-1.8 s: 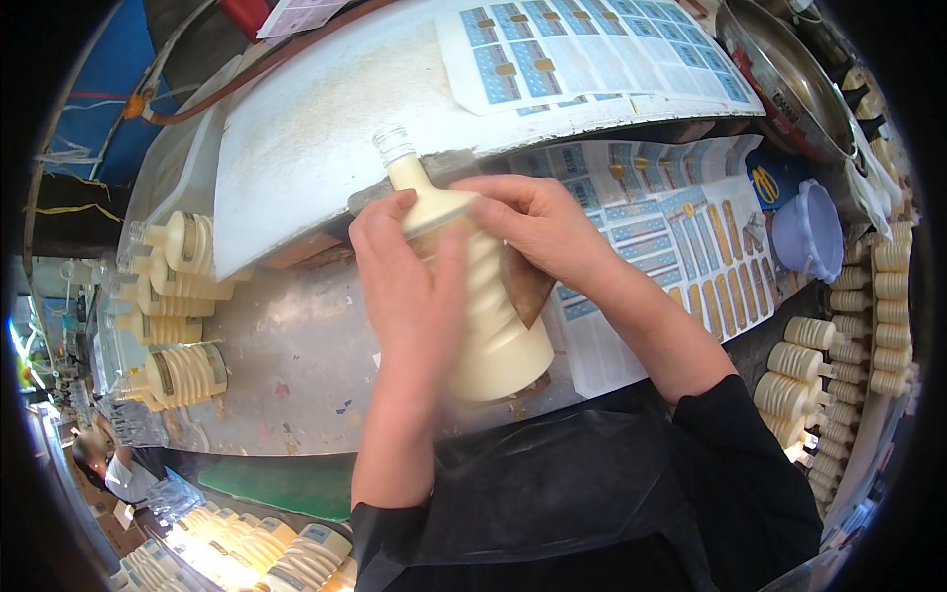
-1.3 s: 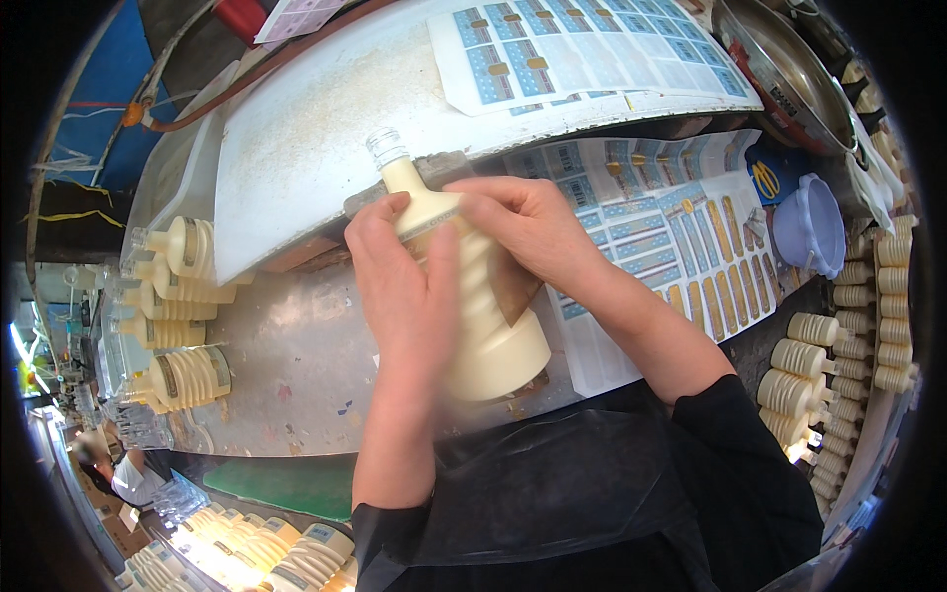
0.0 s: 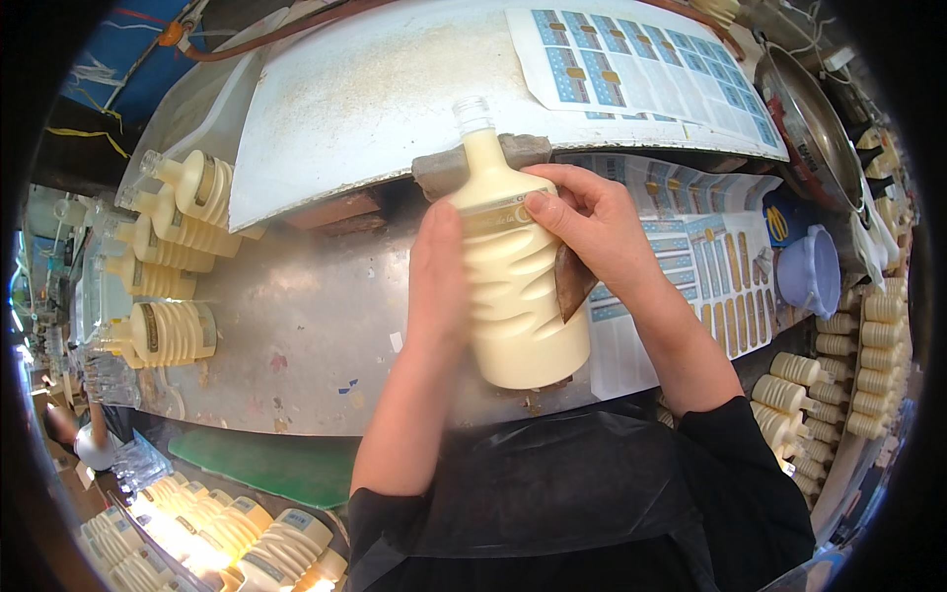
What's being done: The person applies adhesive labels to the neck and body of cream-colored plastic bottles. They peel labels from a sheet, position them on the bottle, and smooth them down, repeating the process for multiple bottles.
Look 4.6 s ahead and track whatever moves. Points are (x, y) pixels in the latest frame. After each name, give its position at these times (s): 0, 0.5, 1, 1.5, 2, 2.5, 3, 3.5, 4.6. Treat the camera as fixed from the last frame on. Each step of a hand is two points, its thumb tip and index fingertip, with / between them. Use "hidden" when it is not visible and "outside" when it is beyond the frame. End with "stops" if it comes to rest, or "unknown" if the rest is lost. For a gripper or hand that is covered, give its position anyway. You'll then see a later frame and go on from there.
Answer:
cream ribbed bottle: (512, 266) (510, 270) (515, 270) (508, 268) (519, 231) (521, 270) (510, 265) stops
flat brown scraper: (573, 281) (523, 203) (541, 210) (490, 227) (451, 255) (524, 155) (504, 145) (467, 145) (564, 142)
left hand: (439, 203)/(475, 197) (436, 206)/(482, 202) (439, 211)/(481, 203) (424, 223)/(486, 202) (415, 228)/(476, 196) (454, 218)/(484, 199) (542, 267)/(478, 201) (557, 258)/(497, 197) (503, 301)/(463, 236)
right hand: (528, 201)/(523, 180) (540, 200)/(531, 158) (561, 233)/(561, 205) (510, 287)/(495, 266) (480, 286)/(473, 271) (537, 148)/(533, 106) (523, 147)/(516, 102) (489, 164)/(474, 112) (569, 145)/(573, 105)

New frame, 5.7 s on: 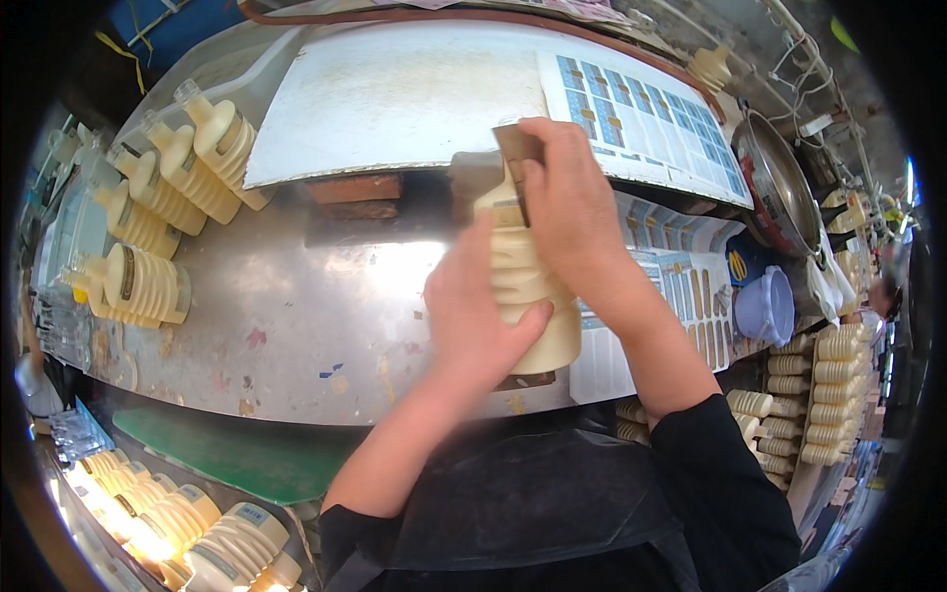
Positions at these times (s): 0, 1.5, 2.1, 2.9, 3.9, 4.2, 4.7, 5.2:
cream ribbed bottle: (518, 269) (563, 232) (517, 262) (523, 262) (512, 265) (509, 263) stops
flat brown scraper: (516, 160) hidden (567, 163) (597, 341) (574, 270) (574, 269) (581, 285) (568, 351)
left hand: (540, 300)/(493, 213) (560, 292)/(508, 235) (525, 296)/(464, 230) (518, 309)/(461, 232) (459, 192)/(497, 205) (454, 189)/(493, 204) (445, 222)/(457, 213) (512, 328)/(459, 261)
right hand: (531, 169)/(526, 125) (474, 130)/(474, 141) (576, 171)/(588, 135) (580, 273)/(573, 243) (542, 192)/(536, 199) (548, 187)/(541, 197) (556, 215)/(545, 211) (555, 282)/(540, 260)

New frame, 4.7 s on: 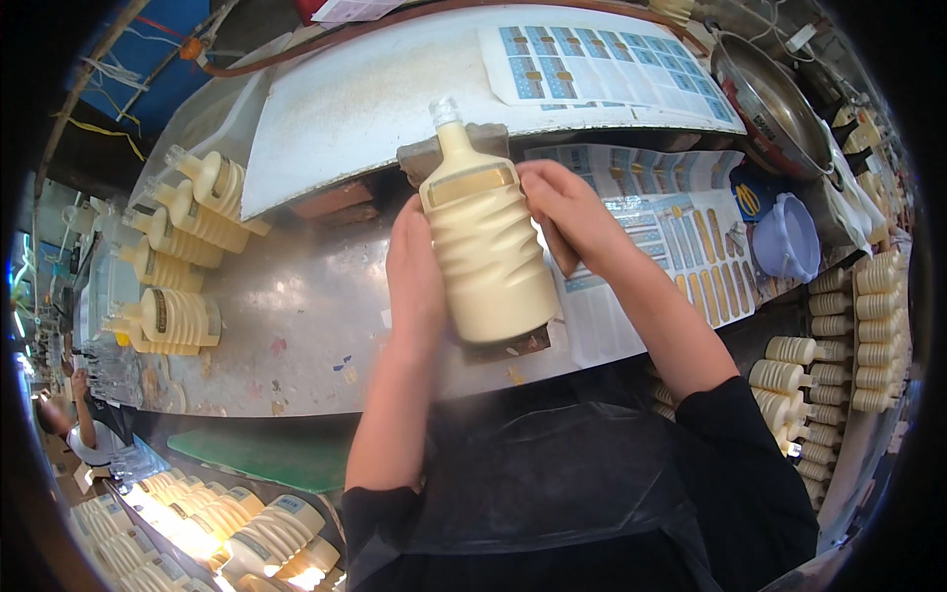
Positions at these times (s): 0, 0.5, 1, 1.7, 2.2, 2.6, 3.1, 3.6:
flat brown scraper: (559, 246) (560, 315) (598, 210) (589, 197) (609, 202) (573, 364) (587, 348) (599, 335)
blue label with gold emblem: (558, 78) (558, 78) (558, 78) (556, 89) (568, 125) (495, 323) (505, 307) (504, 310)
left hand: (409, 213)/(428, 201) (495, 300)/(431, 245) (492, 321)/(428, 263) (501, 328)/(432, 265) (490, 330)/(435, 282) (451, 307)/(436, 267) (472, 298)/(434, 270) (448, 296)/(434, 264)
right hand: (514, 182)/(511, 180) (528, 247)/(518, 229) (588, 151)/(585, 132) (574, 143)/(575, 137) (579, 145)/(575, 138) (545, 343)/(528, 334) (570, 303)/(545, 301) (574, 285)/(554, 261)

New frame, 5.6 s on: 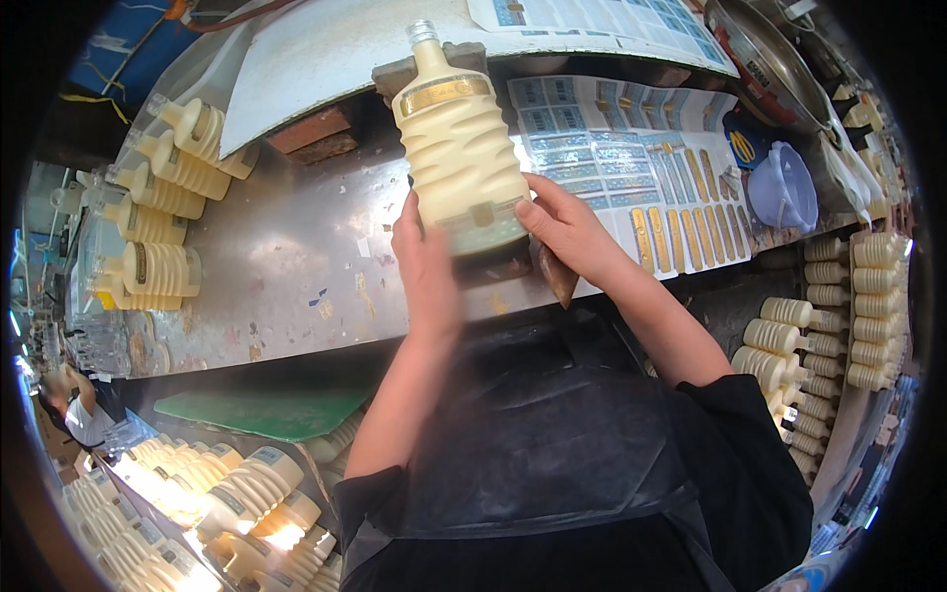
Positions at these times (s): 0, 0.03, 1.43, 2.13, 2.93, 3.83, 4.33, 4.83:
flat brown scraper: (556, 272) (558, 273) (565, 278) (585, 263) (563, 283) (513, 210) (526, 216) (538, 221)
blue label with gold emblem: (482, 225) (483, 225) (486, 220) (501, 219) (474, 231) stops
left hand: (439, 222)/(419, 192) (436, 222)/(421, 192) (475, 252)/(426, 199) (491, 254)/(431, 201) (438, 234)/(405, 198) (428, 220)/(414, 192) (419, 230)/(424, 198) (450, 228)/(418, 198)
right hand: (514, 202)/(506, 183) (515, 202)/(507, 183) (530, 200)/(524, 177) (550, 189)/(528, 179) (522, 210)/(512, 182) (529, 207)/(522, 175) (496, 280)/(485, 265) (550, 219)/(551, 185)

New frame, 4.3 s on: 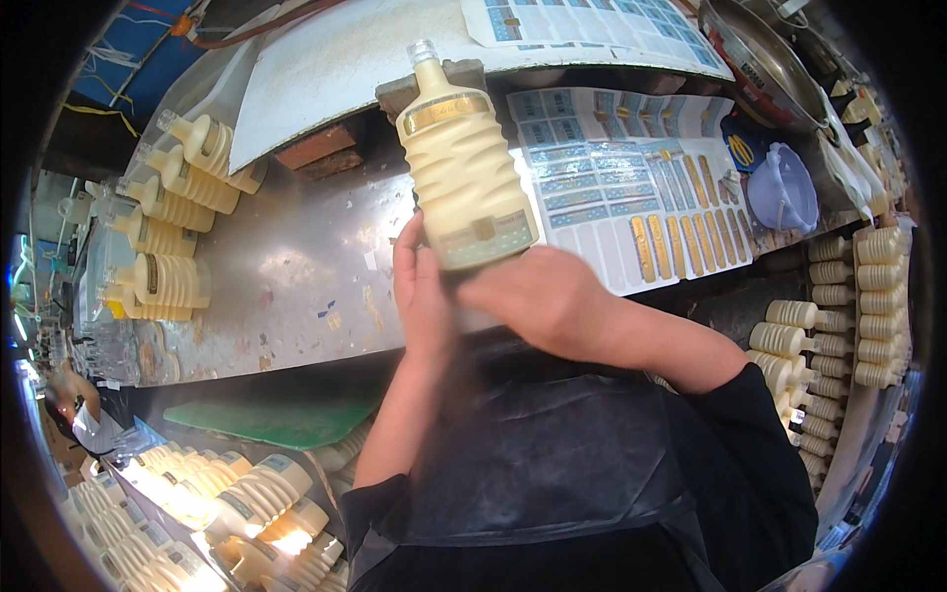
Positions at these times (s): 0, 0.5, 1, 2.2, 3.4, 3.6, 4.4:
flat brown scraper: (526, 228) (538, 233) (554, 203) (531, 220) (529, 255) (539, 242) (543, 215)
left hand: (422, 244)/(428, 212) (453, 242)/(422, 212) (481, 260)/(422, 209) (501, 254)/(437, 207) (428, 229)/(416, 212) (431, 229)/(417, 212) (432, 237)/(418, 214)
right hand: (497, 290)/(485, 277) (549, 230)/(550, 197) (551, 211)/(549, 188) (532, 222)/(543, 200) (540, 229)/(543, 211) (543, 221)/(547, 204) (533, 224)/(541, 197)

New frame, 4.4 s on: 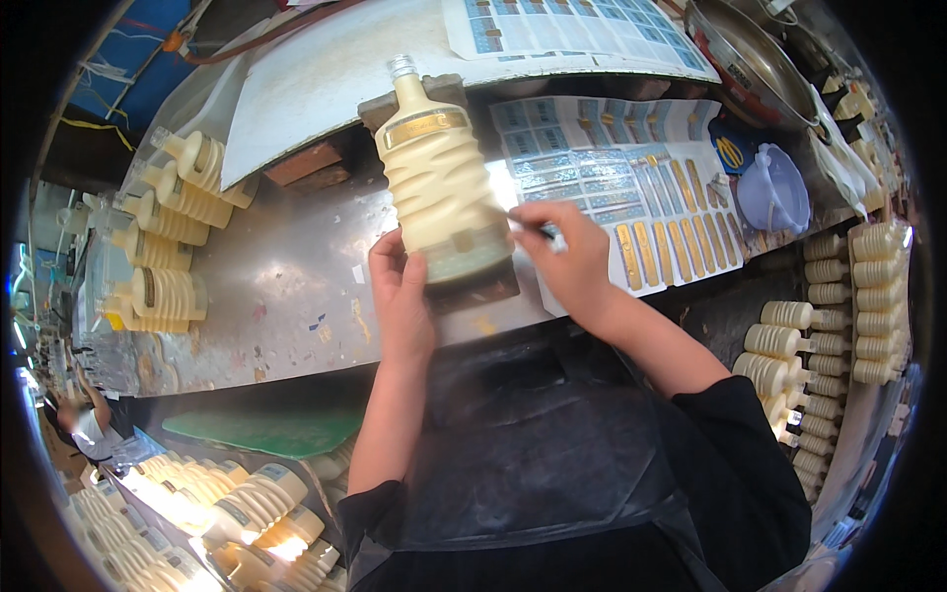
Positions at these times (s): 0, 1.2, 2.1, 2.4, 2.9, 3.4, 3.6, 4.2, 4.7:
flat brown scraper: (525, 226) hidden (530, 248) (518, 254) (534, 234) (527, 208) (487, 246) (479, 137) (447, 119)
blue label with gold emblem: (465, 252) (473, 242) (470, 248) (470, 249) (468, 246) (468, 252) (457, 253) (485, 246) (481, 263)
left hand: (417, 250)/(404, 227) (383, 252)/(409, 228) (430, 239)/(399, 215) (452, 239)/(400, 215) (409, 243)/(404, 215) (413, 250)/(412, 222) (446, 268)/(419, 225) (476, 271)/(424, 222) (475, 276)/(421, 231)
right hand: (515, 235)/(522, 208) (447, 318)/(428, 298) (532, 237)/(539, 214) (520, 240)/(528, 217) (538, 224)/(542, 200) (532, 208)/(537, 183) (517, 256)/(514, 240) (482, 162)/(460, 140) (459, 126)/(453, 99)

